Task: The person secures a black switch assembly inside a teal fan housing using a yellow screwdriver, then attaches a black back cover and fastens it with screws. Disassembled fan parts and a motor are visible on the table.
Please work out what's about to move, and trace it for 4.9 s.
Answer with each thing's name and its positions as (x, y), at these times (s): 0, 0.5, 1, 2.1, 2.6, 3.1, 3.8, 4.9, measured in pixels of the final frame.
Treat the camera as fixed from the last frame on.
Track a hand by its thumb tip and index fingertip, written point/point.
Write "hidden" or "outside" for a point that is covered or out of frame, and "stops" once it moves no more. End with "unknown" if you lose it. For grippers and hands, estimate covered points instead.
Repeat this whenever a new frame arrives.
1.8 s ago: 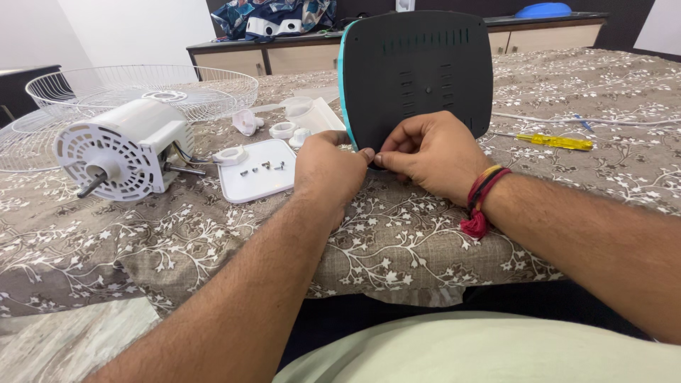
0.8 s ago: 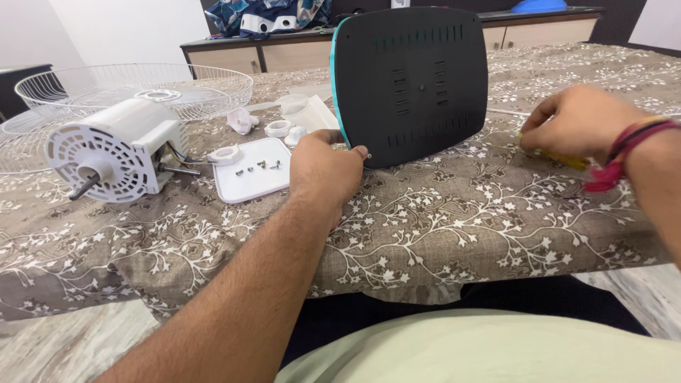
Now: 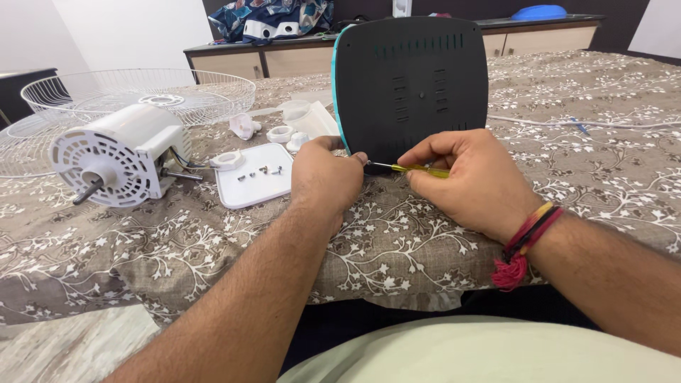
yellow screwdriver: (413, 169) (414, 160) (411, 163) (396, 161) (394, 165) (391, 163) (387, 162) (390, 169)
left hand: (364, 158)/(349, 148) (367, 156)/(352, 149) (367, 159)/(352, 152) (367, 159)/(347, 148) (363, 153)/(358, 157) (364, 139)/(358, 156) (363, 141)/(358, 162) (365, 135)/(360, 162)
right hand: (414, 177)/(404, 167) (407, 159)/(408, 153) (411, 167)/(412, 162) (400, 148)/(411, 148) (394, 151)/(411, 155) (399, 160)/(413, 161) (401, 153)/(411, 155) (406, 169)/(426, 170)

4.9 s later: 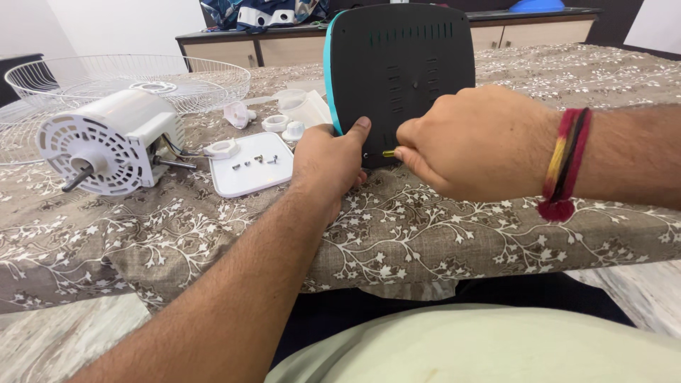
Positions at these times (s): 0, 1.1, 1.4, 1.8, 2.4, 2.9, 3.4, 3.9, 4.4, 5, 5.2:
yellow screwdriver: (392, 153) (396, 153) (391, 150) (398, 149) (395, 152) (406, 146) (398, 156) (406, 156) (398, 157) (398, 159) (405, 160)
right hand: (406, 155)/(427, 156) (413, 159)/(402, 143) (427, 152)/(420, 144) (407, 153)/(393, 145) (399, 140)/(413, 135) (403, 157)/(411, 144) (402, 155)/(418, 156) (403, 161)/(415, 157) (405, 154)/(429, 165) (403, 157)/(416, 168) (402, 151)/(415, 171)

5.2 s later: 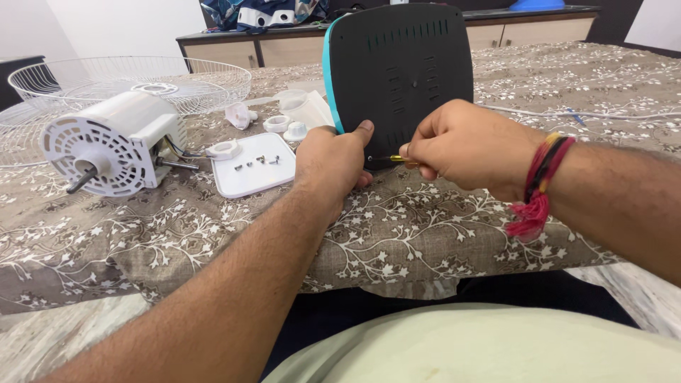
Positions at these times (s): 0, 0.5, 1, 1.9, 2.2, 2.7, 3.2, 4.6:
teal fan base with black cover: (399, 83) (398, 82) (397, 81) (398, 81) (396, 80) (395, 82) (395, 81) (380, 60)
yellow screwdriver: (404, 160) (411, 158) (391, 160) (404, 157) (391, 155) (391, 158) (395, 154) (462, 101)
small silver screw: (370, 159) (371, 158) (368, 156) (369, 156) (366, 154) (367, 155) (366, 154) outside
left hand: (367, 124)/(358, 151) (367, 124)/(354, 151) (365, 120)/(358, 145) (367, 120)/(357, 145) (362, 121)/(349, 146) (362, 120)/(349, 146) (362, 120)/(350, 147) (342, 118)/(289, 81)
right hand: (402, 151)/(415, 171) (410, 165)/(397, 154) (404, 164)/(404, 175) (404, 163)/(407, 156) (405, 158)/(397, 155) (393, 156)/(398, 165) (403, 159)/(402, 157) (447, 110)/(444, 113)

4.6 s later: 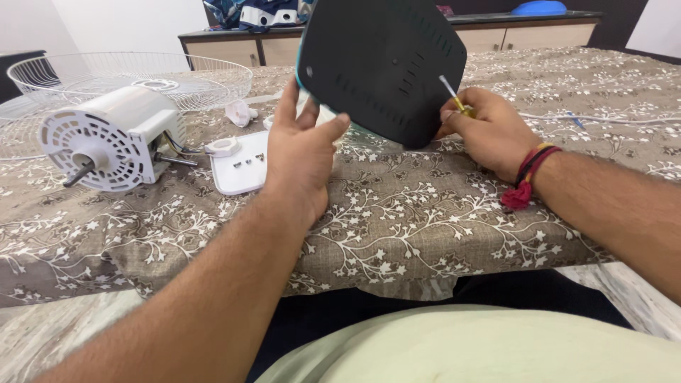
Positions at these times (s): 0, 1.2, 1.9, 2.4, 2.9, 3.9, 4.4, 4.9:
teal fan base with black cover: (381, 64) (401, 54) (387, 65) stops
yellow screwdriver: (462, 106) (438, 108) (397, 129) (394, 146) (397, 141) (378, 139) (396, 126) (385, 136)
small silver screw: (274, 161) (274, 161) hidden hidden hidden (356, 154) (374, 143) (365, 150)
left hand: (342, 121)/(290, 83) (340, 110)/(337, 104) (266, 163)/(273, 156) (271, 159)/(268, 161) (344, 139)/(345, 133) (355, 152)/(343, 143) (320, 152)/(312, 129) (344, 139)/(332, 128)
right hand: (446, 115)/(443, 118) (437, 112)/(430, 133) (404, 133)/(395, 128) (401, 152)/(393, 150) (405, 143)/(396, 143) (363, 158)/(357, 155) (375, 145)/(377, 147) (369, 154)/(373, 154)

